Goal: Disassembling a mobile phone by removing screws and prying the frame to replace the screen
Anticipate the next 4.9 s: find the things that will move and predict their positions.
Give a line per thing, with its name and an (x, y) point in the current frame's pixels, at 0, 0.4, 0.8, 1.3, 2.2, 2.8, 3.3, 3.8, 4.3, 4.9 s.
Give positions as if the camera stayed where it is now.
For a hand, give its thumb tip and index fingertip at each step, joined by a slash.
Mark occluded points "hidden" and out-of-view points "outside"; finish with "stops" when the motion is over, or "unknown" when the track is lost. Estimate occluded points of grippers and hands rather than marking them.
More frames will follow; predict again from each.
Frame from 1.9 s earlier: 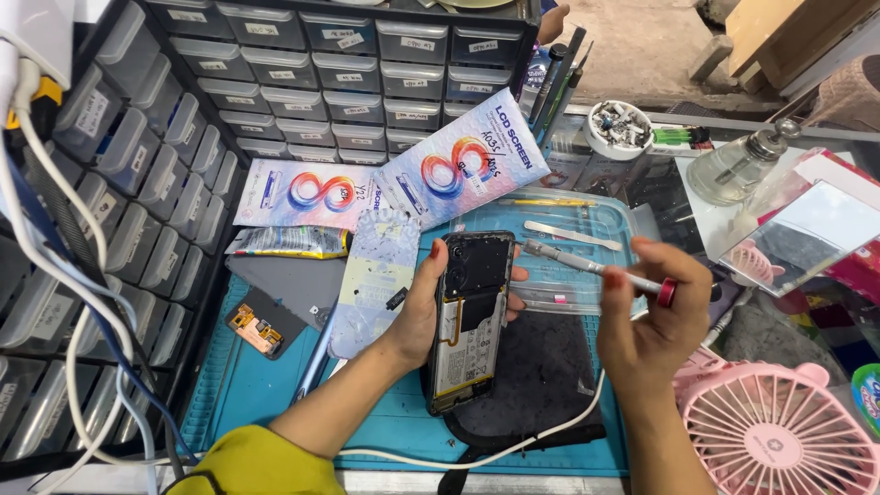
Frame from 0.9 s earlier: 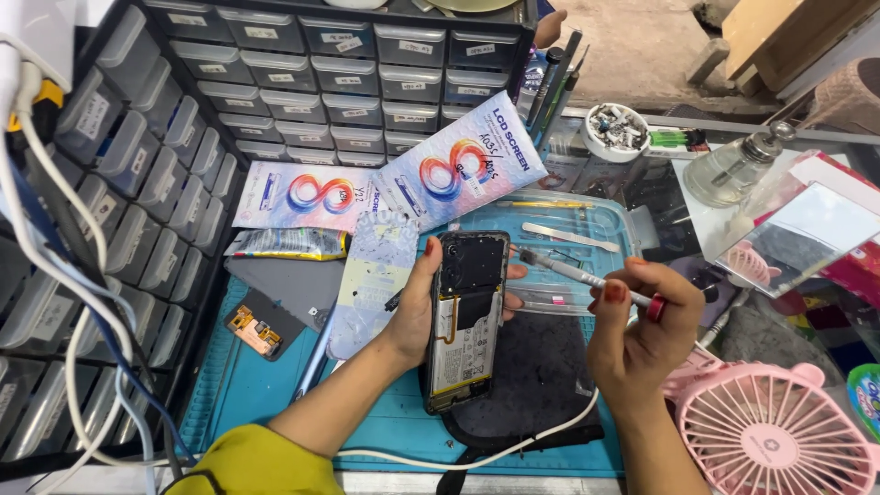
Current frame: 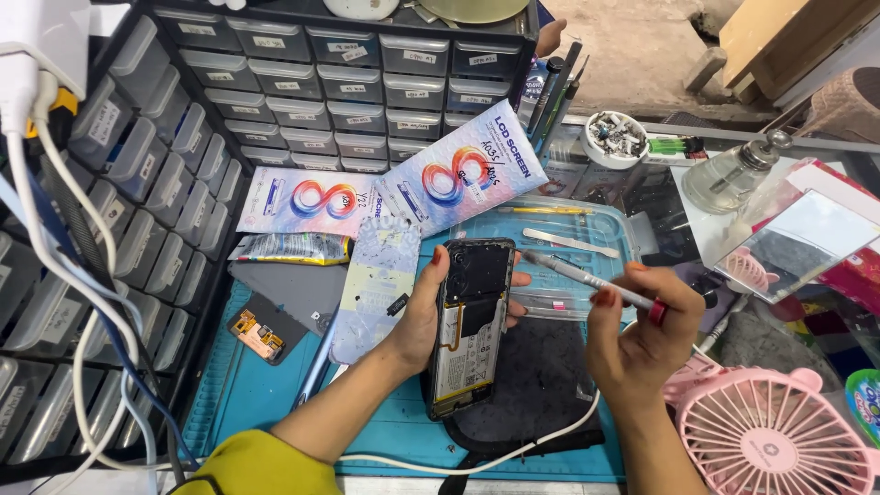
silver screwdriver with red cap: (588, 281) (601, 280) (553, 290) (562, 292) (570, 278) (582, 269) (580, 274) (587, 276) (568, 281) (571, 273)
left hand: (442, 242)/(519, 263) (435, 246)/(511, 256) (436, 242)/(513, 256) (438, 240)/(521, 285) (443, 242)/(523, 264) (446, 235)/(537, 273) (437, 238)/(529, 275) (438, 240)/(517, 260) (441, 237)/(529, 272) (438, 242)/(515, 259)
right hand: (606, 283)/(639, 267) (631, 297)/(655, 291) (576, 299)/(578, 285) (594, 316)/(614, 304) (604, 279)/(616, 255) (608, 282)/(637, 228) (587, 286)/(639, 240) (614, 276)/(635, 258) (595, 283)/(609, 269) (599, 269)/(607, 257)

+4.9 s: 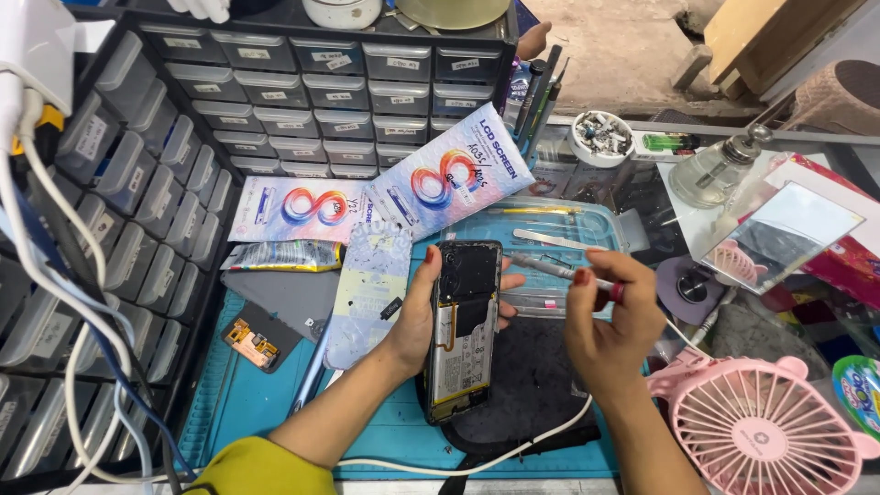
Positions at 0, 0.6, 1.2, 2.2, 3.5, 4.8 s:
silver screwdriver with red cap: (558, 271) (547, 285) (542, 304) (539, 299) (543, 302) (540, 308)
left hand: (428, 245)/(505, 259) (428, 242)/(502, 259) (429, 245)/(500, 257) (429, 249)/(502, 263) (431, 253)/(504, 281) (431, 252)/(495, 257)
right hand: (585, 266)/(592, 254) (580, 281)/(577, 271) (571, 308)/(579, 293) (568, 310)/(576, 267) (569, 312)/(580, 282) (576, 319)/(582, 305)

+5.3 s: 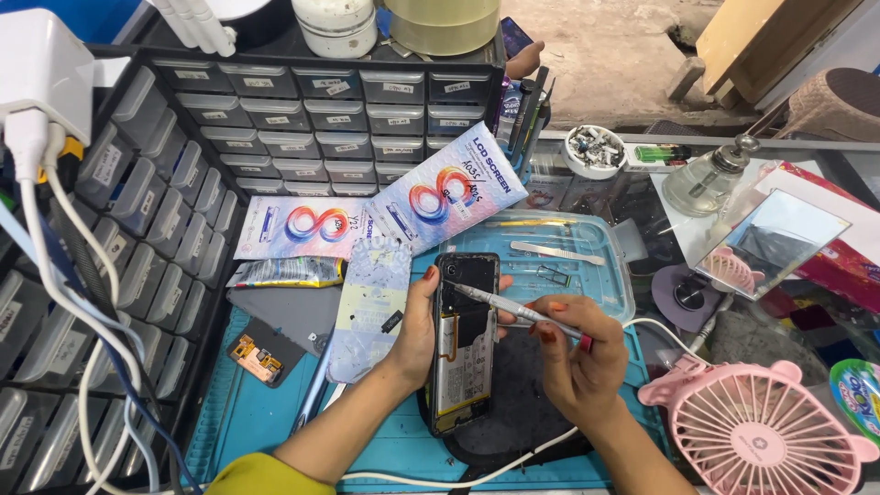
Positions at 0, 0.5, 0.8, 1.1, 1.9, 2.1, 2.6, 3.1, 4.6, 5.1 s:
silver screwdriver with red cap: (514, 308) (518, 300) (518, 299) (525, 297) (533, 302) (530, 309) (526, 311) (527, 310) (511, 321) (531, 325)
left hand: (434, 268)/(501, 273) (438, 270)/(503, 276) (441, 269)/(508, 287) (439, 271)/(511, 288) (441, 274)/(508, 293) (442, 275)/(509, 291) (440, 275)/(508, 293) (440, 278)/(509, 297) (443, 280)/(510, 302) (443, 287)/(517, 311)
right hand: (548, 329)/(556, 315) (554, 311)/(558, 283) (551, 303)/(555, 282) (535, 315)/(567, 278) (547, 314)/(577, 285) (554, 321)/(577, 301) (563, 318)/(569, 297) (549, 334)/(577, 296) (561, 334)/(560, 315) (569, 340)/(597, 284)

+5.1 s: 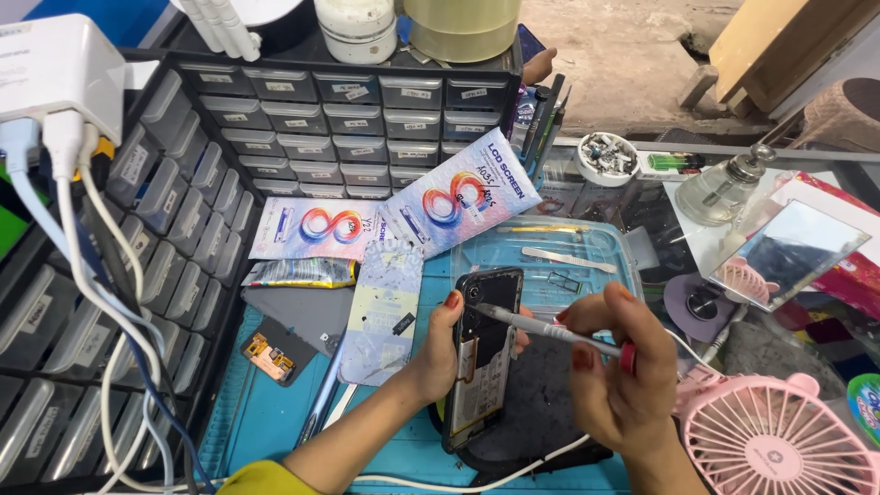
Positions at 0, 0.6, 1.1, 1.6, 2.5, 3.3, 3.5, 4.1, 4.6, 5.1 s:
opened black smartphone: (483, 357) (483, 356) (477, 349) (470, 339) (484, 336) (486, 323) (485, 323) (486, 326) (464, 315) (476, 321)
silver screwdriver with red cap: (547, 330) (548, 332) (570, 321) (549, 367) stops
left hand: (458, 290)/(530, 316) (459, 285)/(527, 306) (451, 279)/(520, 295) (436, 270)/(508, 280) (517, 352)/(467, 251) (534, 360)/(438, 271) (534, 363)/(437, 274) (500, 360)/(434, 270) (494, 332)/(418, 254) (511, 337)/(431, 248)
right hand: (585, 346)/(615, 290) (576, 354)/(593, 324) (605, 341)/(634, 326) (543, 343)/(550, 316) (517, 317)/(495, 277) (519, 335)/(516, 299) (519, 335)/(516, 301) (515, 338)/(517, 292) (499, 385)/(492, 339) (503, 400)/(488, 368)

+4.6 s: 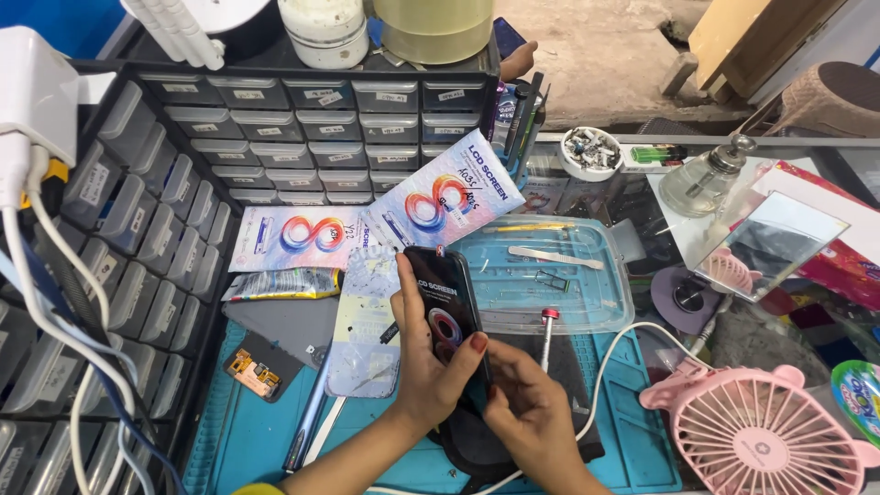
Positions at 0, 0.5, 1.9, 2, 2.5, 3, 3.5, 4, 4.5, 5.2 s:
opened black smartphone: (448, 319) (461, 324) (458, 360) (458, 360) (459, 358) (459, 354) (456, 343) (468, 335) (474, 338) (475, 340)
black plastic phone frame: hidden hidden (460, 357) (459, 357) (460, 357) (460, 354) (457, 343) (469, 336) (475, 339) (478, 346)
left hand: (478, 336)/(398, 259) (496, 340)/(411, 252) (443, 361)/(504, 327) (446, 360)/(506, 327) (444, 358)/(514, 326) (424, 343)/(451, 328) (422, 330)/(454, 310) (426, 323)/(431, 329) (434, 330)/(446, 323) (451, 336)/(460, 339)
right hand: (487, 387)/(478, 341) (492, 401)/(476, 369) (474, 320)/(486, 284) (476, 317)/(488, 280) (478, 319)/(503, 287) (477, 314)/(497, 259) (475, 279)/(510, 233) (489, 306)/(519, 253) (490, 288)/(524, 264) (501, 284)/(511, 299)

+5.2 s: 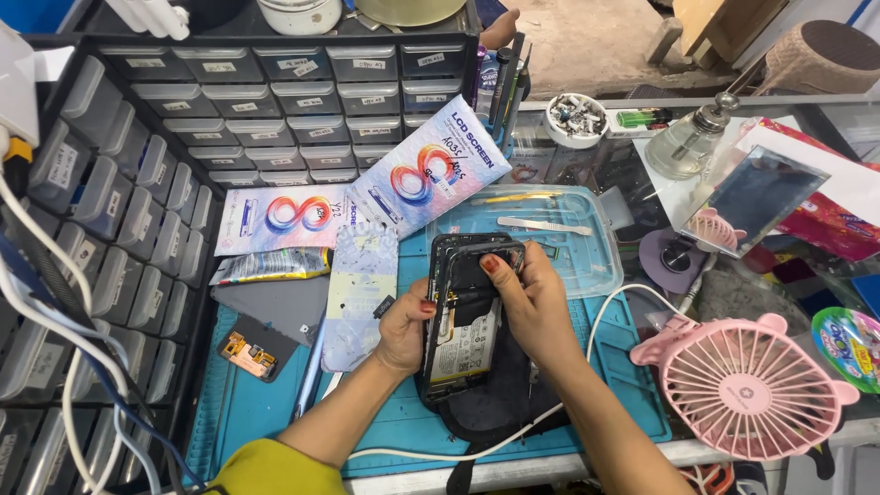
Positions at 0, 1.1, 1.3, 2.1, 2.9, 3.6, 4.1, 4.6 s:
opened black smartphone: (467, 316) (440, 302) (434, 294) (445, 298) (438, 319) (443, 306) (444, 301) (447, 300)
black plastic phone frame: (470, 322) (460, 317) (484, 298) (452, 298) (461, 320) (472, 309) (505, 293) (511, 299)
left hand: (443, 314)/(452, 317) (407, 265)/(475, 255) (392, 249)/(466, 245) (393, 256)/(447, 248) (401, 260)/(448, 232) (402, 254)/(457, 254) (400, 248)/(476, 244) (415, 261)/(479, 241)
right hand: (491, 259)/(501, 273) (472, 337)/(483, 346) (515, 316)/(501, 305) (470, 297)/(493, 253) (436, 284)/(405, 235) (468, 269)/(437, 248) (516, 230)/(494, 208) (534, 237)/(525, 224)

